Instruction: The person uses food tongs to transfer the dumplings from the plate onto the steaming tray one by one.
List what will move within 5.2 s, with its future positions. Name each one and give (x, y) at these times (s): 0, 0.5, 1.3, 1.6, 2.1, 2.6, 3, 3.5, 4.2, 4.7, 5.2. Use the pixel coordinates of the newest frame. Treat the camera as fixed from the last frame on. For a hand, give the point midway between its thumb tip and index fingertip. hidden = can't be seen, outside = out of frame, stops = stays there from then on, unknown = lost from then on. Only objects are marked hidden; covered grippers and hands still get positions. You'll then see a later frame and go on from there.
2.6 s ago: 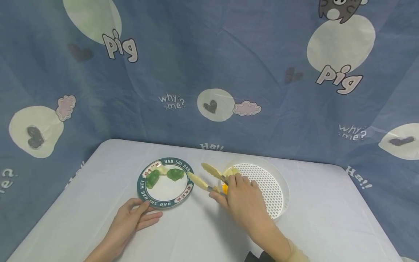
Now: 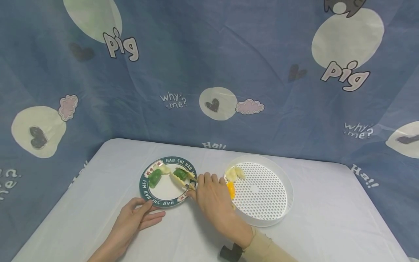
yellow-tipped food tongs: (192, 183) (193, 183) (209, 177) (219, 175) (242, 172) (258, 172) (262, 171) (264, 170) (253, 174) (231, 172) (206, 178)
green dumpling: (181, 174) (183, 174) (197, 167) (207, 165) (230, 159) (247, 159) (252, 159) (254, 159) hidden hidden (257, 169)
right hand: (190, 188) (192, 188) (208, 183) (217, 182) (240, 179) (255, 178) (260, 177) (262, 179) (252, 180) (230, 179) (205, 184)

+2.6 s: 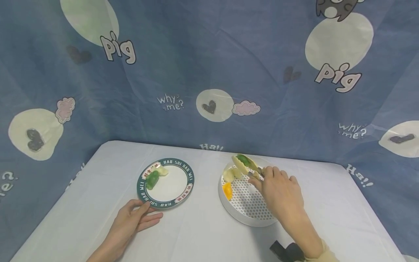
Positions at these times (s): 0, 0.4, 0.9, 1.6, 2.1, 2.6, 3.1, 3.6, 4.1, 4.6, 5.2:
yellow-tipped food tongs: (254, 172) (258, 172) (260, 170) (250, 174) (228, 173) (203, 178) (184, 185) (174, 187) (169, 186) (170, 185) (185, 182)
green dumpling: (243, 159) (248, 159) (250, 159) hidden hidden (254, 170) stops
green dumpling: (152, 180) (152, 180) (152, 180) (152, 180) (152, 180) (152, 180) (152, 180) (152, 180) (153, 177) (153, 175) (170, 171)
right hand: (252, 178) (256, 178) (259, 180) (248, 181) (227, 180) (202, 185) (184, 190) (175, 189) (169, 189) (169, 189) (185, 188)

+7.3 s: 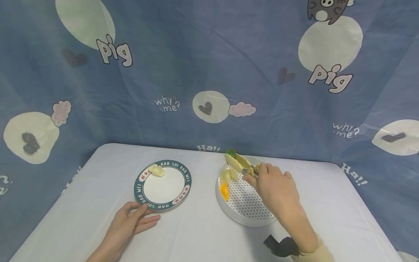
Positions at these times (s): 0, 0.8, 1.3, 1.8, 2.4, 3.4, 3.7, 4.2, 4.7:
yellow-tipped food tongs: (248, 170) (260, 170) (258, 169) (236, 172) (203, 173) (176, 176) (173, 176) (174, 176) (177, 177)
green dumpling: (232, 154) (248, 158) hidden hidden (251, 177) stops
right hand: (246, 177) (257, 178) (256, 178) (236, 180) (202, 179) (175, 180) (171, 177) (171, 179) (176, 181)

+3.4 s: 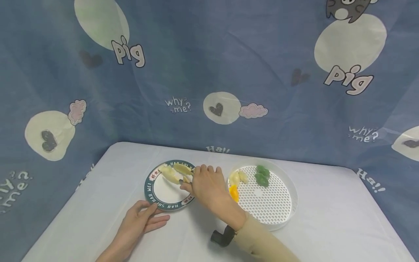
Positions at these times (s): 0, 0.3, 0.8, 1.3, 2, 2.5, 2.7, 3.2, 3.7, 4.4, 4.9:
yellow-tipped food tongs: (186, 177) (183, 177) (183, 177) (187, 177) (201, 178) (209, 175) (218, 174) (238, 172) (261, 172) (274, 174) (275, 174)
cream dumpling: (165, 170) (165, 170) (165, 169) (166, 169) (180, 169) (186, 166) (195, 162) (215, 159) (239, 157) (252, 159) hidden
right hand: (185, 180) (181, 178) (181, 179) (186, 182) (200, 183) (207, 181) (215, 177) (235, 178) (259, 179) (271, 181) (272, 181)

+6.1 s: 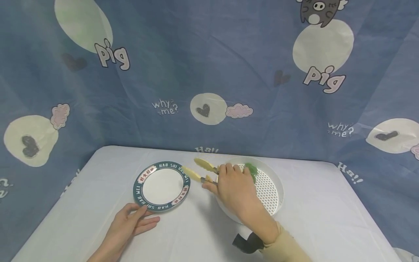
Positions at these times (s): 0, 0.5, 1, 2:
yellow-tipped food tongs: (209, 175) (193, 183) (185, 193) (184, 202)
right hand: (208, 178) (192, 188) (184, 198) (184, 207)

